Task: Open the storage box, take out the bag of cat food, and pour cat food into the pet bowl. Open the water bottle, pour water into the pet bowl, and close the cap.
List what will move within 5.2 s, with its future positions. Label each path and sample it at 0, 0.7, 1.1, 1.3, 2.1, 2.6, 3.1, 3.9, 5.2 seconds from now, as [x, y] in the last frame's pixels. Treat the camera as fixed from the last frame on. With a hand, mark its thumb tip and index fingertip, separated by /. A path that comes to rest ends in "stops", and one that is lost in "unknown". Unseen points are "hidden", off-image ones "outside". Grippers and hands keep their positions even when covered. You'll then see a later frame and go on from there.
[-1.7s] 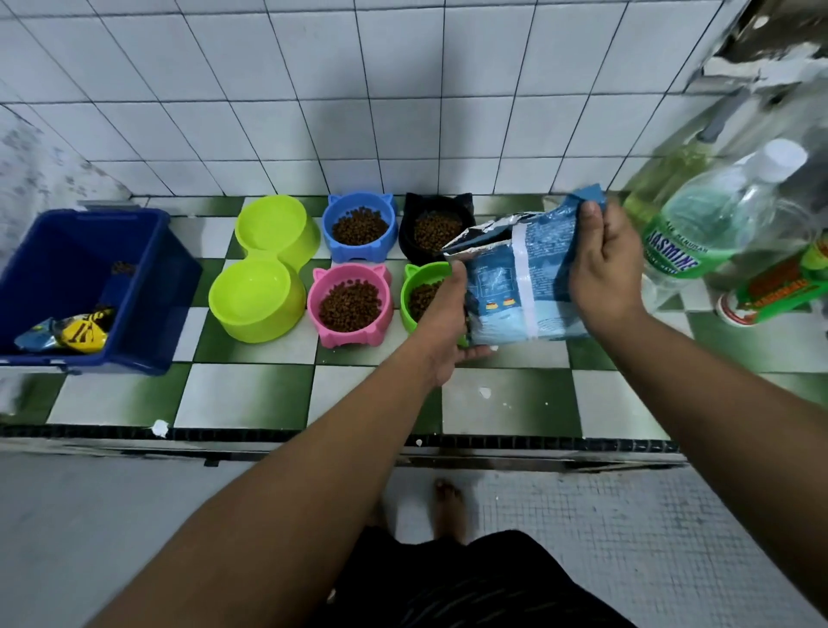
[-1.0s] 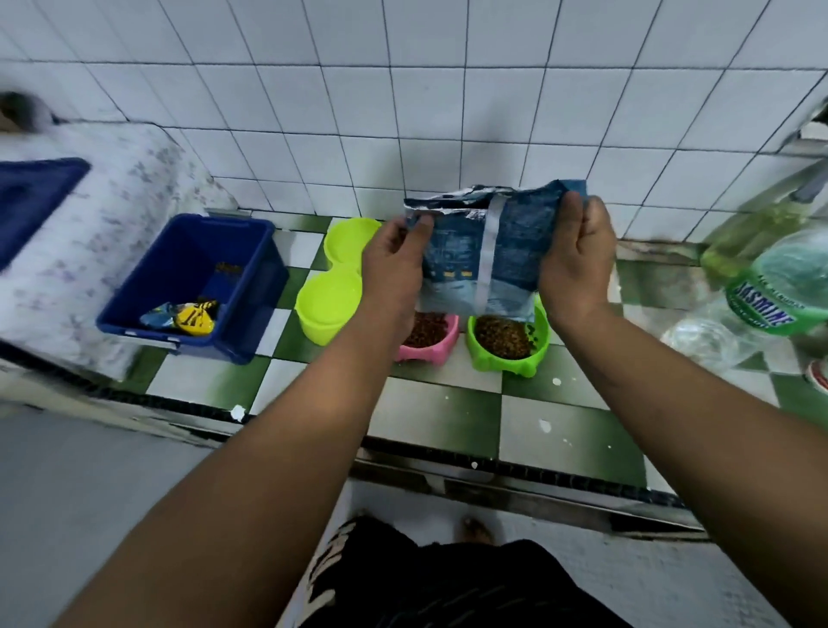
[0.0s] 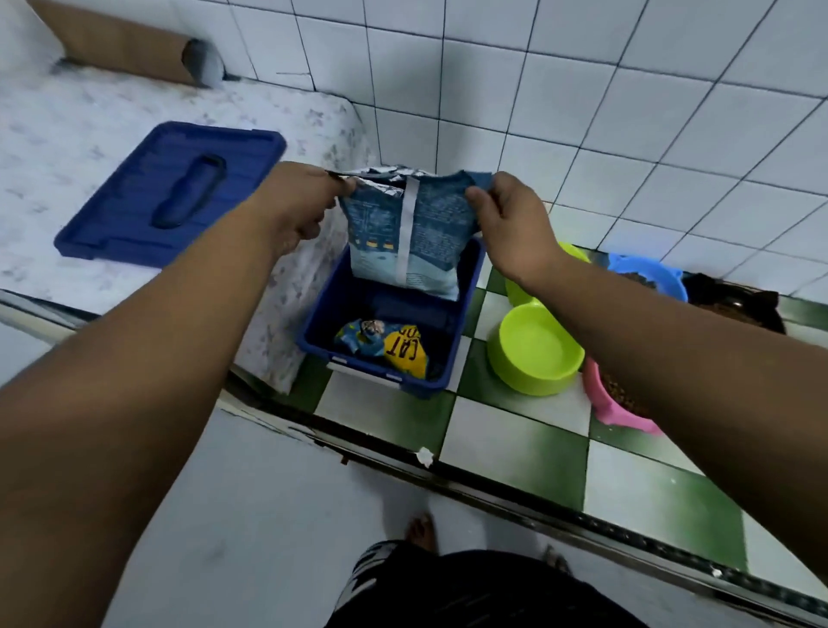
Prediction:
light blue cat food bag: [410, 233] [408, 284] [391, 314] [396, 316] [387, 311] stops
left hand: [351, 185]/[348, 198] [352, 282]/[347, 276] [326, 300]/[355, 311] [335, 304]/[359, 315] [657, 309]/[662, 279] outside outside outside outside
right hand: [472, 185]/[487, 212] [460, 294]/[466, 291] [443, 328]/[421, 321] [426, 353]/[423, 330] [700, 295]/[699, 295] outside outside outside outside

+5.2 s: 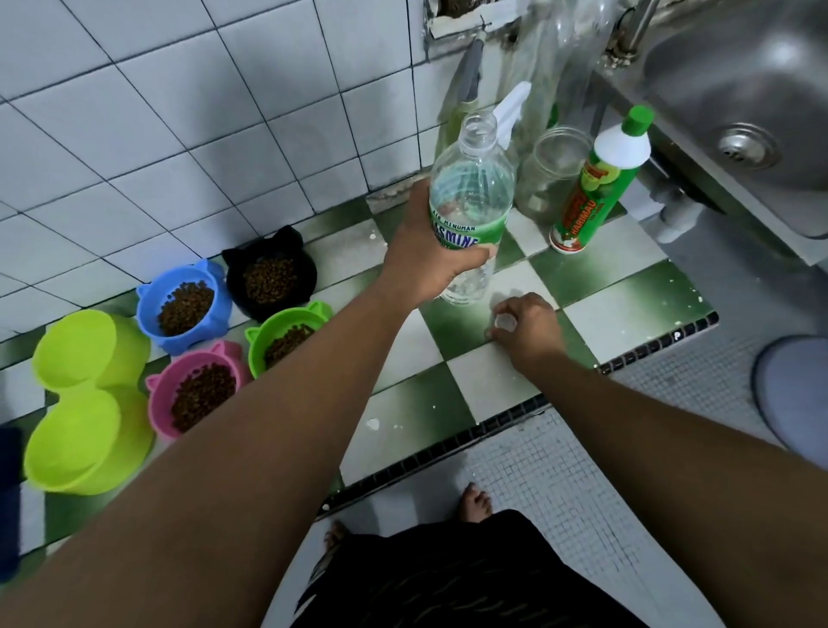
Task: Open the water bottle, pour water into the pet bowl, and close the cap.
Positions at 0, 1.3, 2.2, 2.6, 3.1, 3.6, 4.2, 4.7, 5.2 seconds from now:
clear water bottle with green label: [470, 214] [187, 279] [176, 290] [175, 294] [172, 294] [174, 296] [159, 302] [184, 344] [187, 352]
left hand: [495, 255]/[449, 187] [89, 277]/[108, 291] [95, 308]/[117, 317] [96, 317]/[111, 324] [95, 320]/[105, 329] [98, 323]/[109, 331] [63, 319]/[70, 331] [95, 376]/[110, 379] [106, 392]/[121, 396]
right hand: [488, 338]/[497, 318] [253, 318]/[226, 241] [233, 320]/[176, 262] [235, 314]/[174, 261] [234, 312]/[172, 261] [235, 314]/[172, 264] [221, 338]/[165, 269] [251, 366]/[179, 310] [259, 358]/[180, 320]

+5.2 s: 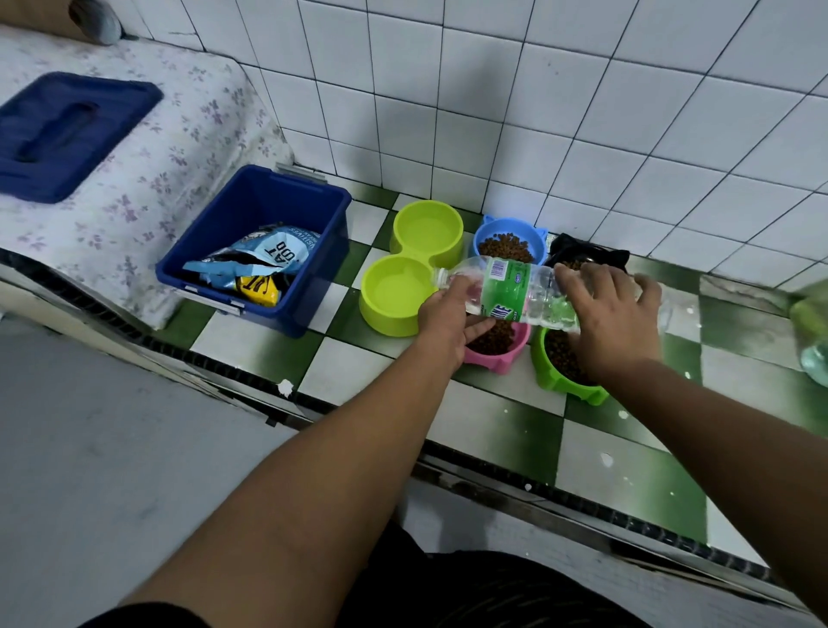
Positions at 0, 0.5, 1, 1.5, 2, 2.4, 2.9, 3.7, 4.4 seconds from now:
clear water bottle with green label: [537, 294] [535, 294] [537, 294] [529, 286] [589, 242] [790, 306] outside outside outside
white bottle cap: hidden hidden hidden hidden hidden hidden [796, 485] outside outside
left hand: [481, 280]/[477, 288] [477, 283]/[476, 291] [479, 284]/[475, 292] [467, 268]/[448, 271] [622, 241]/[550, 188] outside/[827, 255] outside outside outside
right hand: [585, 340]/[568, 272] [590, 334]/[568, 271] [591, 336]/[568, 270] [561, 336]/[562, 265] [574, 321]/[640, 258] [736, 381]/[813, 344] [797, 499]/[795, 469] outside outside

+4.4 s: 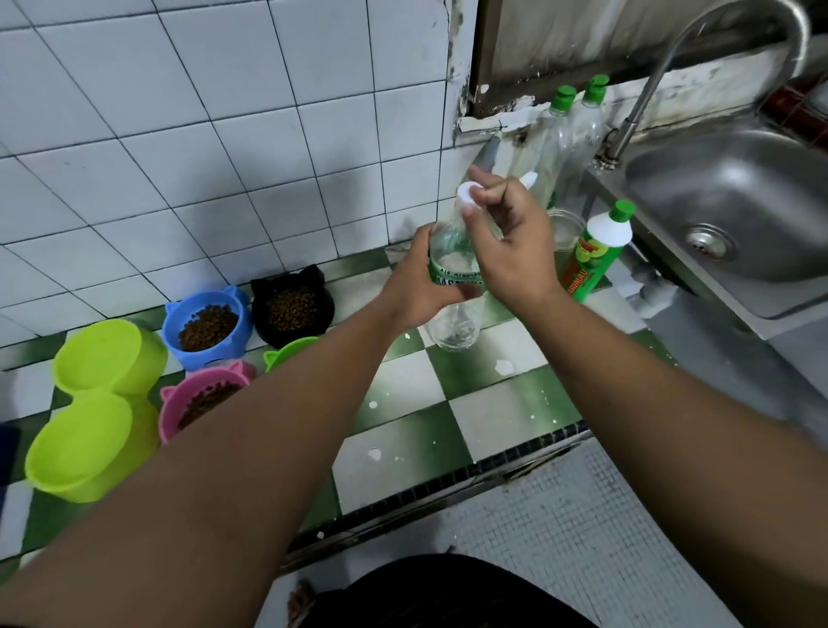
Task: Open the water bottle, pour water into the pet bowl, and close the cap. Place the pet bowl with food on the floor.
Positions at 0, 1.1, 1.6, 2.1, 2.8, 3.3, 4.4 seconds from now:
clear water bottle with green label: [457, 268] [472, 263] [482, 273] stops
pink cat-ear pet bowl: [204, 399] [204, 399] [204, 399] [204, 399] [217, 411] [227, 410] outside
green cat-ear pet bowl: [292, 351] [292, 351] [292, 351] [292, 351] [308, 381] [311, 392] [86, 627]
left hand: [486, 292]/[451, 236] [470, 306]/[430, 243] [408, 324]/[378, 275] [252, 359]/[235, 347] [189, 436]/[174, 440] [192, 433]/[177, 407] outside
right hand: [468, 210]/[476, 211] [466, 267]/[510, 260] [405, 308]/[431, 295] [334, 348]/[347, 332] [335, 388]/[347, 372] [336, 402]/[344, 363] outside/[109, 580]

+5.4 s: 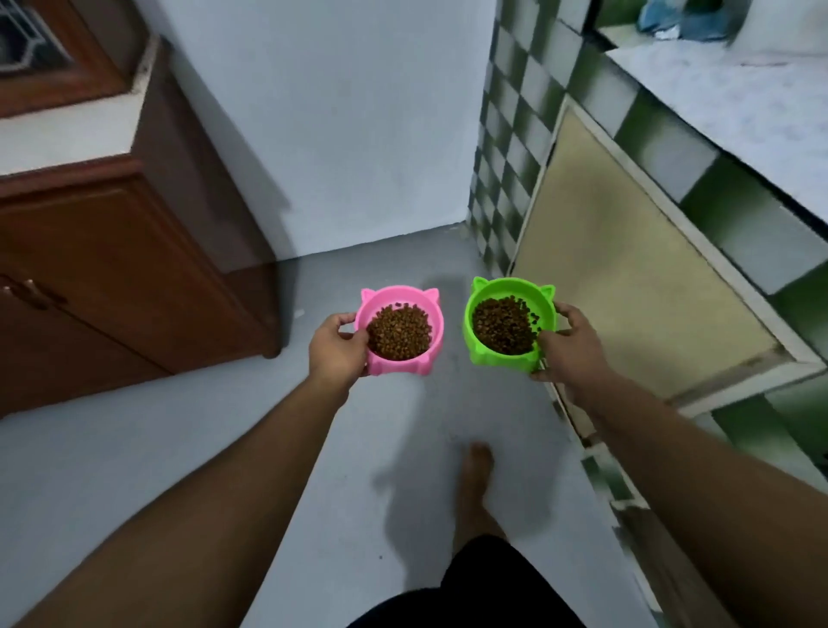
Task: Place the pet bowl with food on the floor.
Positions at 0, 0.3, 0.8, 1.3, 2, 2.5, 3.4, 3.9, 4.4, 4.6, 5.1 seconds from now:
pink cat-ear pet bowl: [399, 330] [371, 252] [364, 205] [376, 250] [383, 262] stops
green cat-ear pet bowl: [508, 324] [457, 233] [436, 186] [418, 242] [421, 256] stops
left hand: [363, 331]/[360, 321] [344, 253]/[339, 250] [346, 208]/[341, 204] [367, 250]/[362, 249] [371, 263]/[369, 261] [375, 259]/[366, 261] [390, 156]/[382, 152] [475, 188]/[472, 177] [758, 397]/[758, 382] outside outside
right hand: [538, 337]/[544, 304] [482, 236]/[482, 214] [453, 189]/[452, 174] [429, 244]/[429, 232] [431, 257]/[433, 247] [428, 256]/[434, 250] [428, 156]/[434, 142] [514, 198]/[528, 178] outside outside outside

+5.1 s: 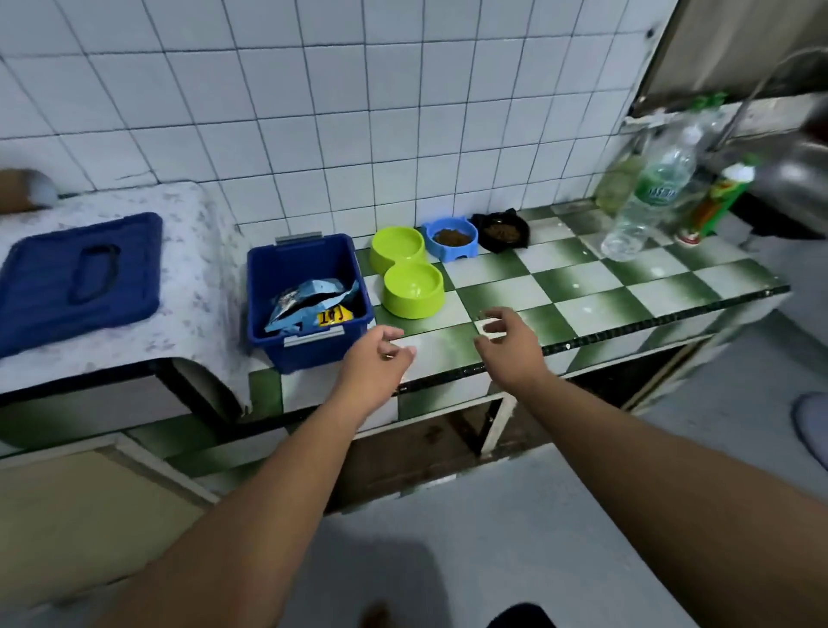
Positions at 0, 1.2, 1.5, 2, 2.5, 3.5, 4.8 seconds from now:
blue cat-ear pet bowl: [450, 238] [459, 231] [460, 232] [461, 233] [471, 236] [269, 522] outside
black cat-ear pet bowl: [501, 232] [503, 233] [505, 235] [512, 232] [524, 228] [338, 394] outside
left hand: [413, 345]/[405, 337] [470, 238]/[449, 239] [459, 234]/[441, 235] [453, 234]/[439, 228] [455, 241]/[445, 224] [244, 588]/[209, 556] outside
right hand: [480, 336]/[484, 313] [525, 228]/[538, 227] [523, 232]/[530, 225] [539, 227]/[531, 215] [552, 224]/[542, 211] [380, 375]/[354, 349] outside

